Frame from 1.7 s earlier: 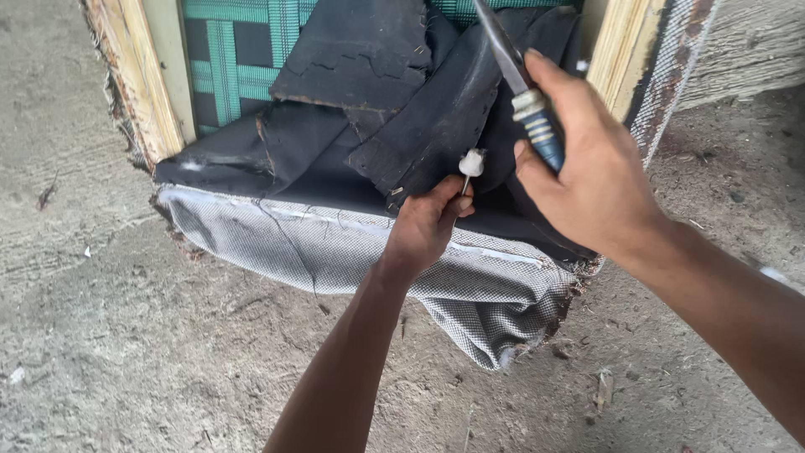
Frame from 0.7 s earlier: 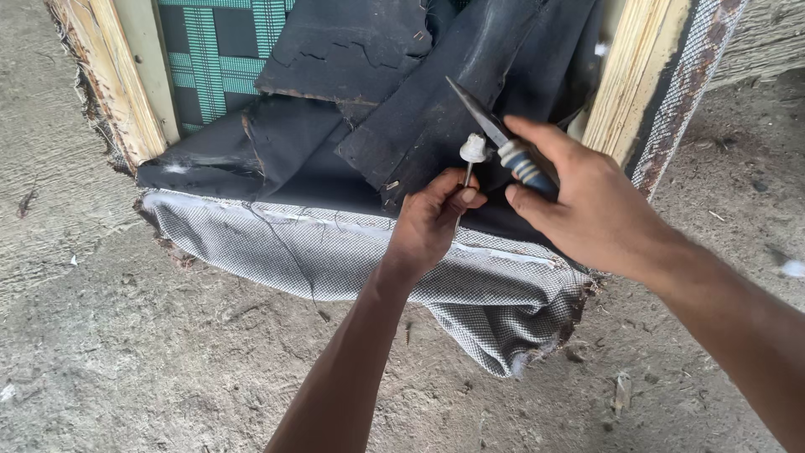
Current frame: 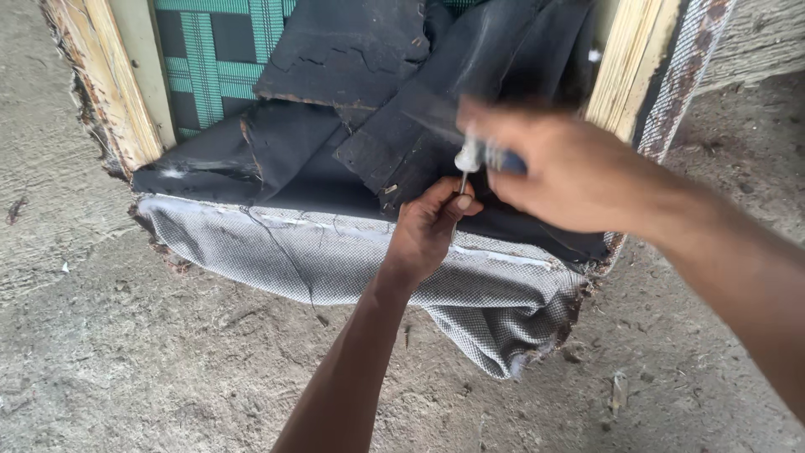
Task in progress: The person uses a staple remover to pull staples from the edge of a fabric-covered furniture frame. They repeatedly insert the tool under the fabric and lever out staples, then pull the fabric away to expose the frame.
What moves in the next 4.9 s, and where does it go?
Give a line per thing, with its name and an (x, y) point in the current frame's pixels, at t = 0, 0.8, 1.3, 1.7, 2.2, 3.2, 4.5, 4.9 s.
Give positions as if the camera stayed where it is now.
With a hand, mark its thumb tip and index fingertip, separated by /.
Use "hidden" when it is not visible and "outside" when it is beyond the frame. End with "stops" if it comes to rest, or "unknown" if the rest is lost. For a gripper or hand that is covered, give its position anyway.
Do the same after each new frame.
blue-handled needle-nose pliers: (473, 141) (507, 155) (567, 272) (561, 276) (539, 232) (501, 119) (546, 242) (542, 255)
white-headed metal staple remover: (464, 181) (459, 167) (455, 184) (465, 188) (468, 200) (466, 208) (461, 187) (456, 224)
left hand: (472, 194)/(473, 200) (464, 176)/(471, 179) (472, 195)/(468, 198) (476, 206)/(469, 215) (478, 212)/(468, 214) (474, 220)/(466, 215) (471, 201)/(463, 211) (468, 232)/(460, 230)
right hand: (510, 117)/(494, 35) (501, 199)/(515, 124) (554, 311)/(566, 257) (551, 317)/(563, 266) (534, 282)/(550, 222) (517, 172)/(520, 82) (542, 290)/(548, 216) (540, 304)/(541, 228)

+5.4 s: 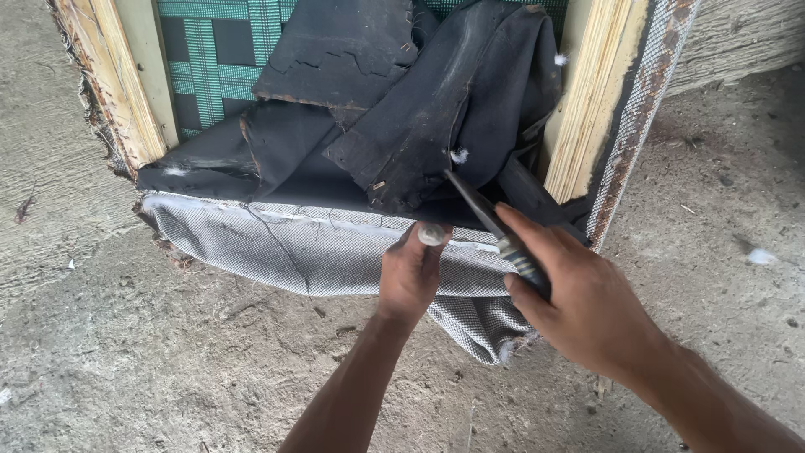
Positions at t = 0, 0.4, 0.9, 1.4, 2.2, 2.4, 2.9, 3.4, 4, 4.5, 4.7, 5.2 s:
blue-handled needle-nose pliers: (503, 239) (449, 216) (460, 156) (492, 145) (512, 201) (510, 210) (542, 237) (528, 294) (476, 218) (464, 215) (475, 212) (483, 206)
white-headed metal staple remover: (433, 239) (437, 229) (451, 192) (435, 178) (468, 221) (482, 226) (512, 258) (467, 360) (449, 281) stops
left hand: (445, 232)/(445, 228) (451, 230)/(451, 216) (459, 206)/(453, 205) (445, 188)/(445, 190) (466, 228)/(468, 216) (466, 230)/(477, 221) (479, 242)/(496, 238) (489, 332)/(480, 318) (428, 286)/(439, 254) stops
right hand: (506, 283)/(501, 208) (487, 258)/(446, 196) (472, 194)/(465, 111) (498, 201)/(499, 114) (515, 247)/(507, 170) (511, 255)/(509, 178) (539, 271)/(553, 218) (530, 315)/(517, 300) (509, 207)/(484, 202) (485, 200)/(471, 196) (476, 242)/(511, 230) (494, 227)/(507, 224)

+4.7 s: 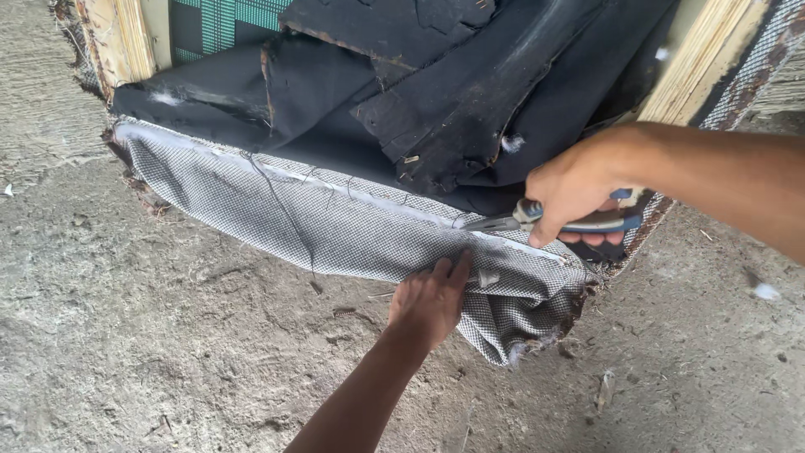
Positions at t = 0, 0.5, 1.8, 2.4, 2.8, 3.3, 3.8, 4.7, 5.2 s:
blue-handled needle-nose pliers: (538, 214) (542, 208) (536, 205) (534, 206) (502, 229) (564, 229) (579, 290) (584, 340) (613, 166)
white-headed metal staple remover: (473, 281) (472, 279) (471, 278) (473, 277) (473, 281) (470, 281) (437, 197) (486, 192) (500, 205)
left hand: (452, 278)/(466, 249) (457, 279)/(467, 249) (456, 273)/(465, 249) (457, 277)/(466, 250) (459, 275)/(467, 245) (455, 281)/(465, 250) (438, 207)/(452, 214) (506, 198)/(499, 190) (514, 208)/(503, 206)
right hand: (534, 248)/(578, 242) (553, 233)/(564, 232) (594, 192)/(584, 199) (578, 201)/(580, 206) (574, 236)/(551, 183) (559, 267)/(610, 260) (573, 315)/(590, 335) (583, 392)/(571, 345) (599, 224)/(650, 123)

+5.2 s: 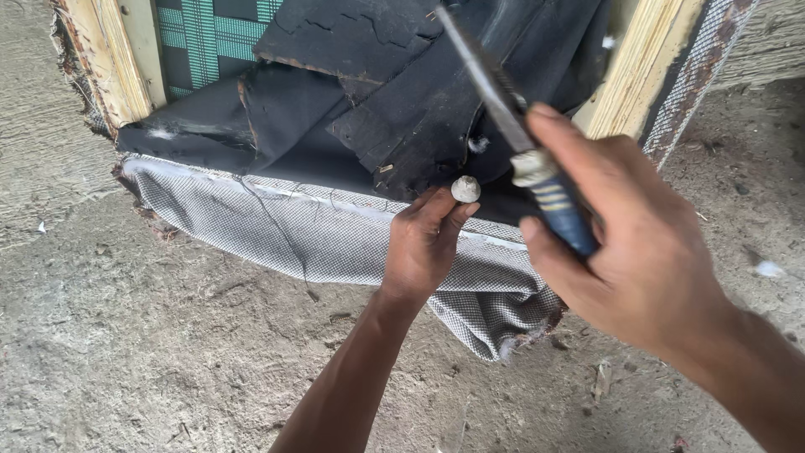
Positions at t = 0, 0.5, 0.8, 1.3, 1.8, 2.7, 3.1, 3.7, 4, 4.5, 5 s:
blue-handled needle-nose pliers: (528, 157) (489, 122) (518, 105) (571, 238) (596, 117) (553, 171) (566, 296) (515, 339) (540, 310) (589, 246) (578, 231)
white-headed metal staple remover: (462, 201) (464, 186) (469, 151) (472, 142) (482, 184) (474, 144) (459, 162) (426, 173) (422, 175) (430, 208) (460, 234)
left hand: (473, 204)/(464, 202) (476, 190)/(467, 189) (476, 161)/(472, 163) (482, 151)/(478, 156) (491, 190)/(485, 184) (483, 145)/(480, 156) (471, 163)/(473, 169) (439, 179)/(434, 172) (438, 182)/(433, 182) (443, 216)/(439, 211) (464, 243)/(464, 239)
right hand: (526, 211)/(552, 117) (519, 185)/(493, 99) (530, 167)/(529, 78) (563, 289)/(590, 233) (578, 195)/(629, 92) (557, 231)/(580, 175) (582, 322)/(557, 296) (512, 376)/(508, 358) (549, 349)/(533, 302) (642, 265)/(606, 234) (626, 225)/(588, 207)

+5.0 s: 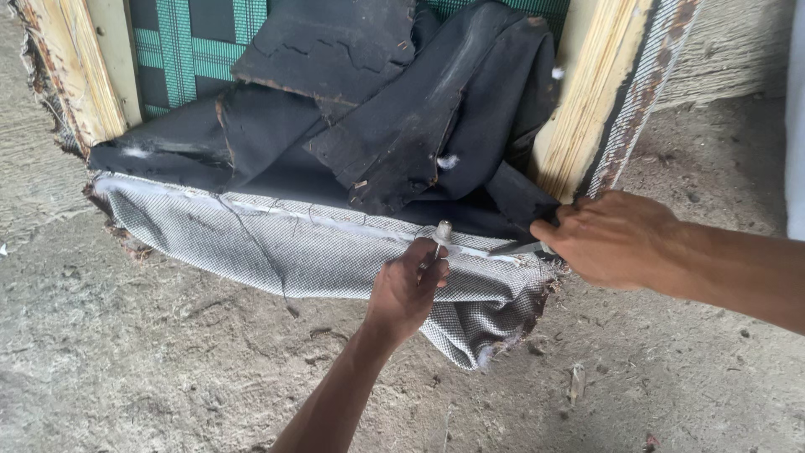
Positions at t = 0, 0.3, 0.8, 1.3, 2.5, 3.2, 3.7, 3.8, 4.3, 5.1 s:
blue-handled needle-nose pliers: (547, 244) (556, 242) (640, 227) (616, 220) (625, 117) (616, 205) (637, 175) (716, 118) (664, 184) (655, 166)
white-headed metal staple remover: (438, 250) (438, 247) (509, 213) (545, 214) (540, 195) (555, 193) (564, 200) (572, 196) (581, 198) (574, 187)
left hand: (441, 259)/(442, 255) (444, 252)/(445, 253) (526, 230)/(523, 227) (558, 220)/(552, 216) (548, 192)/(553, 203) (562, 203)/(566, 189) (576, 206)/(578, 188) (574, 210)/(573, 198) (580, 211)/(578, 206) (577, 199)/(566, 198)
right hand: (589, 237)/(554, 221) (562, 268)/(586, 258) (640, 273)/(628, 223) (620, 264)/(625, 187) (622, 163)/(605, 88) (614, 240)/(618, 180) (640, 209)/(647, 136) (687, 159)/(717, 76) (681, 172)/(693, 88) (642, 209)/(673, 147)

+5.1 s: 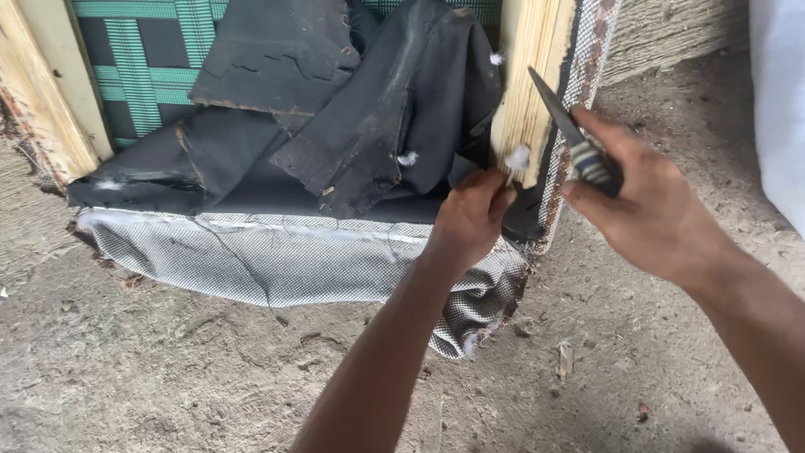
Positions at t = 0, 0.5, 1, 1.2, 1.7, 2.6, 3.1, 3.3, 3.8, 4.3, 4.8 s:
blue-handled needle-nose pliers: (580, 147) (612, 213) (596, 220) (594, 194) (542, 169) (544, 137) (555, 167) (560, 249) (552, 248) (546, 245) (550, 256)
white-headed metal staple remover: (511, 176) (453, 277) (502, 213) (497, 209) (500, 193) (514, 173) (493, 252) (409, 264) (393, 291) (424, 307) (433, 313)
left hand: (514, 188)/(505, 187) (456, 263)/(476, 262) (517, 219)/(510, 208) (513, 216)/(508, 204) (513, 201)/(509, 193) (520, 188)/(508, 187) (497, 254)/(497, 253) (416, 273)/(438, 281) (399, 302)/(409, 320) (424, 319)/(431, 333) (435, 324)/(436, 346)
right hand: (570, 193)/(597, 126) (595, 247)/(621, 189) (582, 255)/(600, 202) (575, 229)/(595, 169) (557, 178)/(526, 102) (564, 159)/(523, 91) (557, 213)/(565, 151) (566, 282)/(557, 263) (575, 271)/(570, 267) (541, 265)/(569, 270) (557, 260)/(565, 248)

